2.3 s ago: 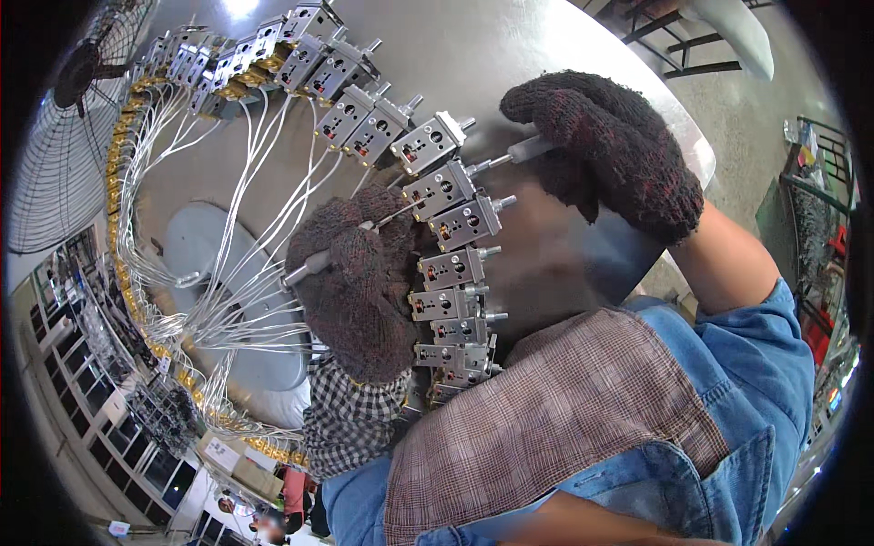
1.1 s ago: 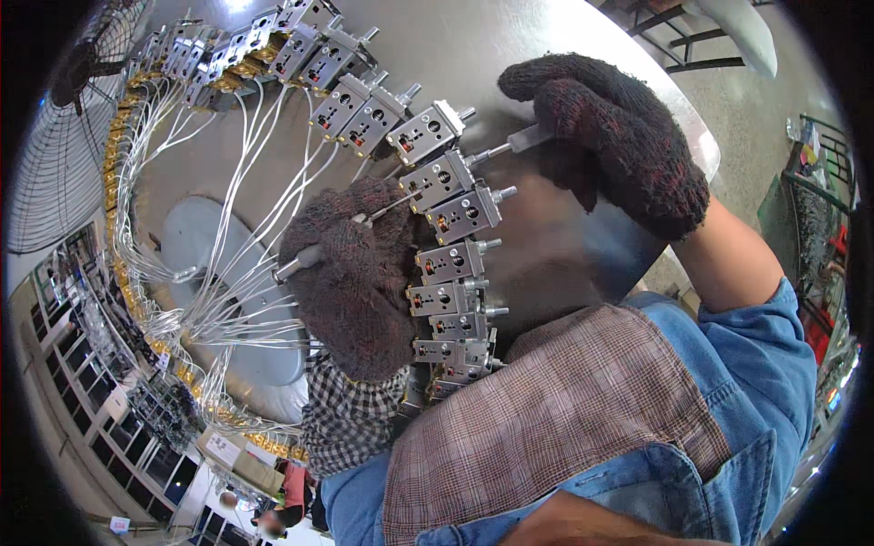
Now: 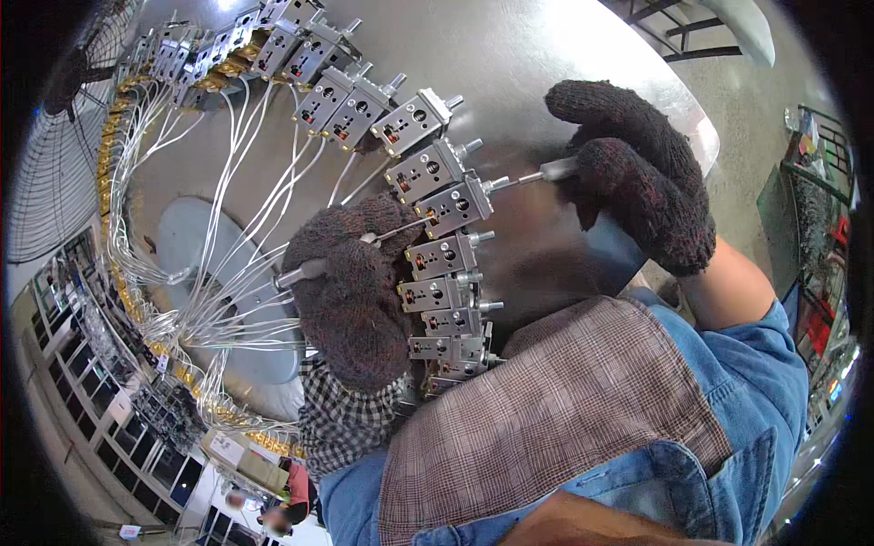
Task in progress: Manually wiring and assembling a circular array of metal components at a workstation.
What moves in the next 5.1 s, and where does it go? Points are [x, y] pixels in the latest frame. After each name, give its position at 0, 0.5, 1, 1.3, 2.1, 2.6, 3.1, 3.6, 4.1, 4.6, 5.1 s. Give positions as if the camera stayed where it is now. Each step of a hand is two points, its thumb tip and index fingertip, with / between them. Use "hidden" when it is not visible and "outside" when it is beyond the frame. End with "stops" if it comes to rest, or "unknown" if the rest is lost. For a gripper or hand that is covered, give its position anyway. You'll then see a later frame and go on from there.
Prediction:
thin screwdriver with metal end cap: [341, 254] [341, 255] [342, 255] [343, 256] [343, 256] [340, 258] [341, 256] [346, 256] [335, 270] [336, 305] [332, 296]
gray-handled screwdriver: [554, 171] [543, 175] [542, 170] [544, 172] [542, 167] [539, 168] [542, 166] [541, 166] [547, 170] [546, 239] [532, 236]
left hand: [341, 248]/[367, 219] [345, 247]/[356, 215] [336, 249]/[354, 215] [343, 259]/[355, 206] [355, 272]/[350, 210] [337, 252]/[356, 220] [352, 250]/[372, 223] [359, 264]/[361, 207] [346, 266]/[356, 226] [336, 305]/[346, 262] [327, 293]/[333, 255]
right hand: [598, 151]/[557, 104] [576, 154]/[547, 124] [574, 137]/[540, 124] [581, 151]/[545, 131] [572, 142]/[536, 118] [578, 138]/[537, 110] [584, 149]/[537, 91] [571, 147]/[532, 120] [588, 144]/[548, 101] [576, 254]/[574, 172] [572, 233]/[550, 161]

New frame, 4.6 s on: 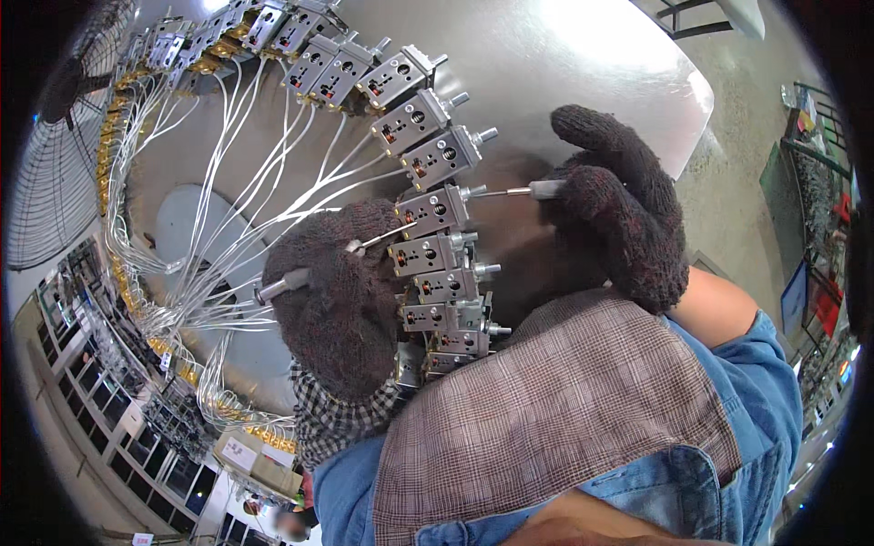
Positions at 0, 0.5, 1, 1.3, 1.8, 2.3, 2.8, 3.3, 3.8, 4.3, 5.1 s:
thin screwdriver with metal end cap: [325, 265] [323, 260] [322, 257] [326, 252] [328, 254] [326, 255] [326, 256] [333, 255] [324, 256] [320, 292] [322, 280]
gray-handled screwdriver: [544, 190] [529, 189] [522, 185] [523, 182] [524, 182] [523, 184] [523, 183] [524, 182] [522, 183] [532, 221] [515, 235]
left hand: [324, 263]/[336, 222] [317, 256]/[324, 218] [317, 253]/[324, 215] [326, 243]/[335, 211] [315, 255]/[343, 210] [310, 257]/[339, 206] [318, 257]/[325, 206] [342, 247]/[352, 212] [323, 246]/[340, 207] [311, 299]/[327, 258] [305, 265]/[349, 241]
right hand: [576, 202]/[567, 121] [570, 180]/[542, 115] [560, 177]/[538, 100] [558, 181]/[528, 118] [555, 169]/[529, 135] [559, 193]/[528, 134] [561, 156]/[523, 137] [540, 197]/[521, 139] [557, 158]/[526, 129] [567, 214]/[546, 159] [535, 255]/[526, 200]

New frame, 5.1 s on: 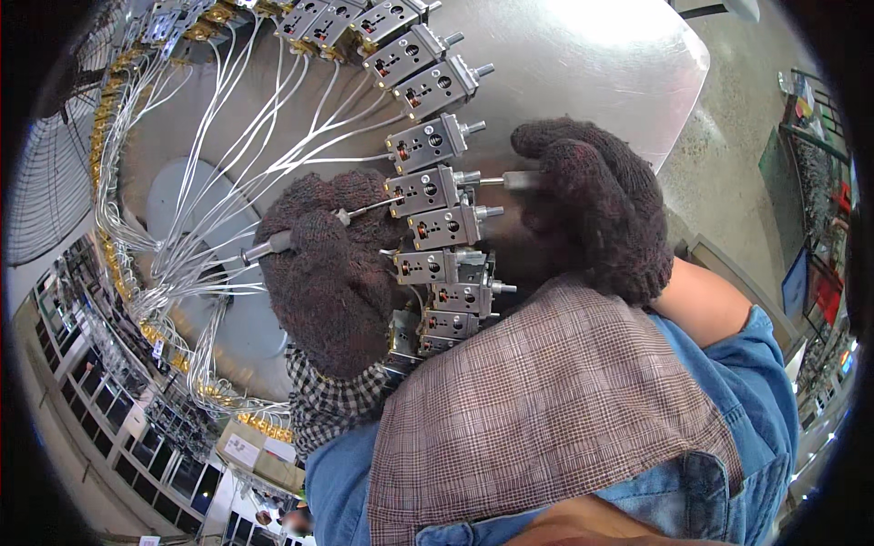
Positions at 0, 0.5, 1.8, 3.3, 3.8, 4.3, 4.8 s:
thin screwdriver with metal end cap: [311, 231] [312, 228] [310, 227] [319, 249] [327, 252] stops
gray-handled screwdriver: [520, 180] [518, 178] [519, 174] [528, 208] [535, 218] [548, 214] [537, 219]
left hand: [293, 211]/[342, 191] [306, 223]/[326, 168] [319, 213]/[321, 169] [350, 243]/[333, 203] [350, 235]/[348, 219] [371, 243]/[354, 220] [339, 236]/[352, 218]
right hand: [542, 202]/[530, 143] [540, 199]/[521, 134] [553, 168]/[528, 127] [557, 213]/[537, 172] [555, 238]/[554, 174] [578, 224]/[567, 153] [568, 237]/[546, 182]

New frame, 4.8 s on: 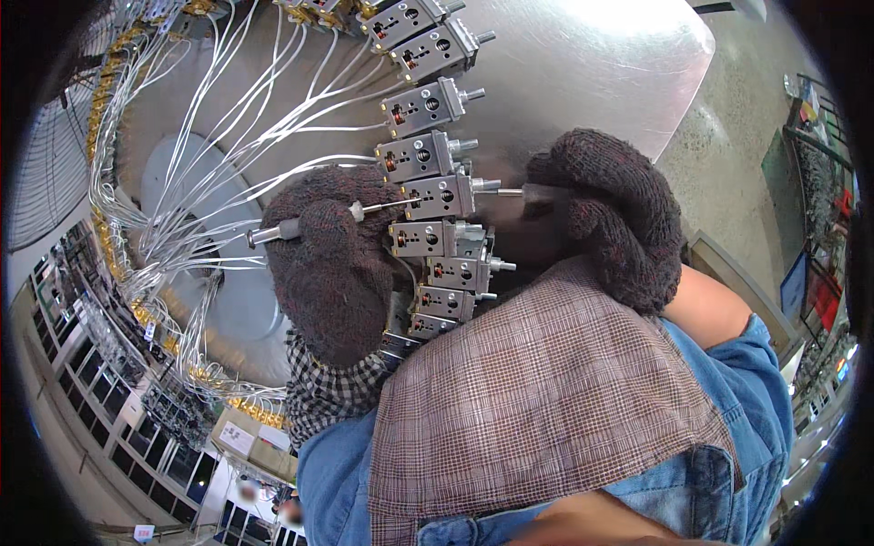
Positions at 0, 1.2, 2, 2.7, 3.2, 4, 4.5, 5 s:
thin screwdriver with metal end cap: [324, 221] [324, 213] [323, 215] [322, 216] [327, 216] [314, 218] [313, 201] [204, 364]
gray-handled screwdriver: [539, 192] [540, 185] [538, 190] [537, 189] [537, 183] [543, 180] [442, 232] [424, 223]
left hand: [331, 206]/[345, 189] [350, 196]/[353, 183] [342, 205]/[347, 195] [354, 209]/[344, 187] [369, 206]/[342, 180] [342, 203]/[361, 191] [335, 218]/[338, 181] [218, 351]/[193, 331]
right hand: [572, 212]/[549, 154] [566, 206]/[559, 131] [573, 193]/[552, 137] [577, 180]/[556, 121] [556, 200]/[549, 149] [592, 178]/[561, 106] [495, 248]/[451, 128] [470, 257]/[431, 216]

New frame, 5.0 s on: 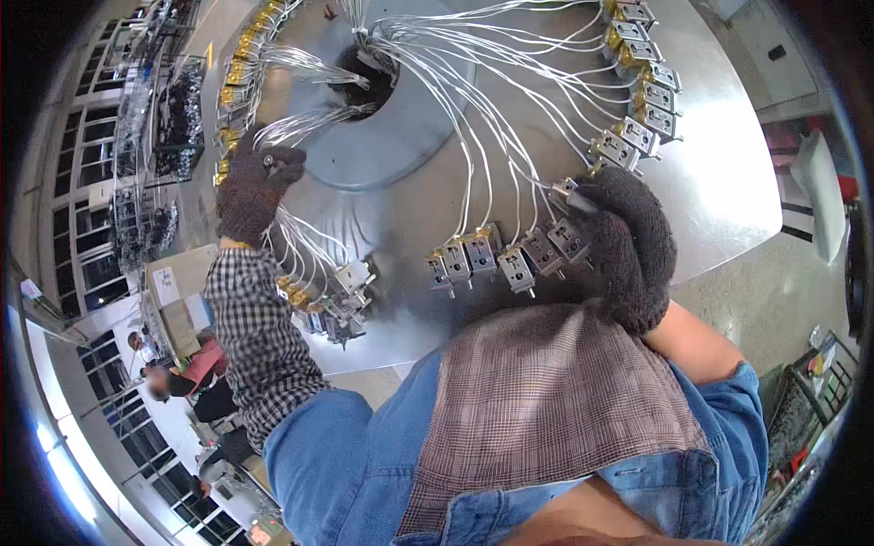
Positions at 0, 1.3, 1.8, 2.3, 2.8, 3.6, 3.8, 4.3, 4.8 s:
thin screwdriver with metal end cap: [268, 167] [284, 118] [512, 34] [542, 41] [529, 39] stops
gray-handled screwdriver: [576, 199] [647, 19] [674, 56] [646, 65] [667, 88] [658, 77] [657, 81] [661, 79] [654, 84]
circular array of wired metal components: [376, 89] [381, 75] [388, 72] stops
left hand: [292, 168]/[286, 135] [323, 118]/[331, 95] [509, 23]/[524, 18] [555, 35]/[562, 36] [533, 28]/[542, 26] [538, 24]/[541, 23] [538, 26]/[540, 24] [536, 24]/[536, 22] [542, 32]/[549, 31]
right hand: [581, 242]/[590, 197] [678, 25]/[650, 8] [703, 72]/[686, 54] [673, 78]/[656, 62] [694, 87]/[673, 81] [686, 73]/[666, 61] [682, 73]/[664, 65] [678, 78]/[662, 70] [678, 81]/[659, 73]

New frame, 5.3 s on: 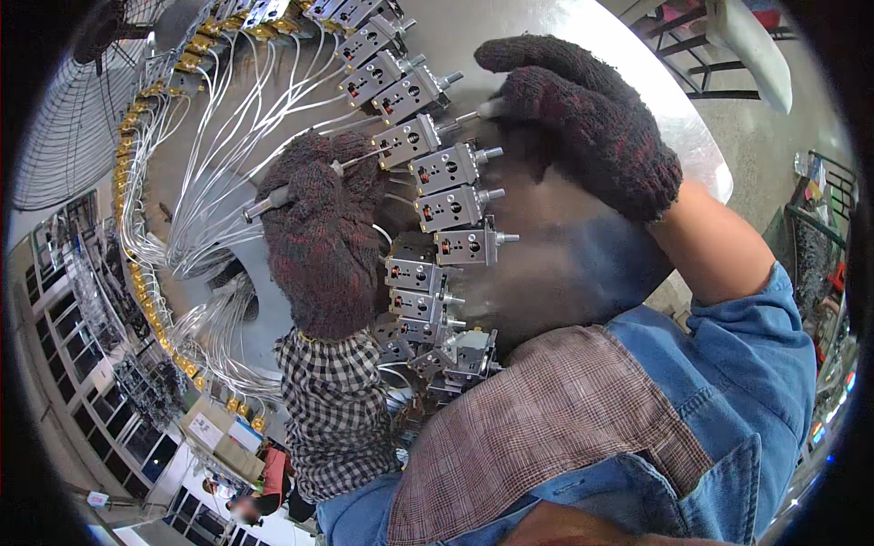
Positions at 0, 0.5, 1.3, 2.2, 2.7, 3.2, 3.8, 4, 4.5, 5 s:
thin screwdriver with metal end cap: [311, 183] [311, 181] [326, 204] [342, 205] stops
gray-handled screwdriver: [492, 109] [493, 108] [546, 144] [529, 155] [532, 153] [537, 151] [527, 154] stops
left hand: [312, 170]/[317, 146] [308, 170]/[315, 143] [333, 197]/[348, 170] [328, 193]/[353, 166] [336, 190]/[353, 166] [361, 188]/[365, 167] [337, 190]/[354, 167] [353, 192]/[356, 164] [337, 198]/[345, 168] [331, 198]/[343, 166]
right hand: [525, 73]/[491, 63] [524, 70]/[491, 70] [587, 118]/[553, 86] [561, 140]/[535, 102] [561, 136]/[540, 81] [553, 157]/[531, 102] [569, 129]/[538, 83] [577, 117]/[534, 91] [559, 143]/[532, 98] [568, 118]/[527, 95]

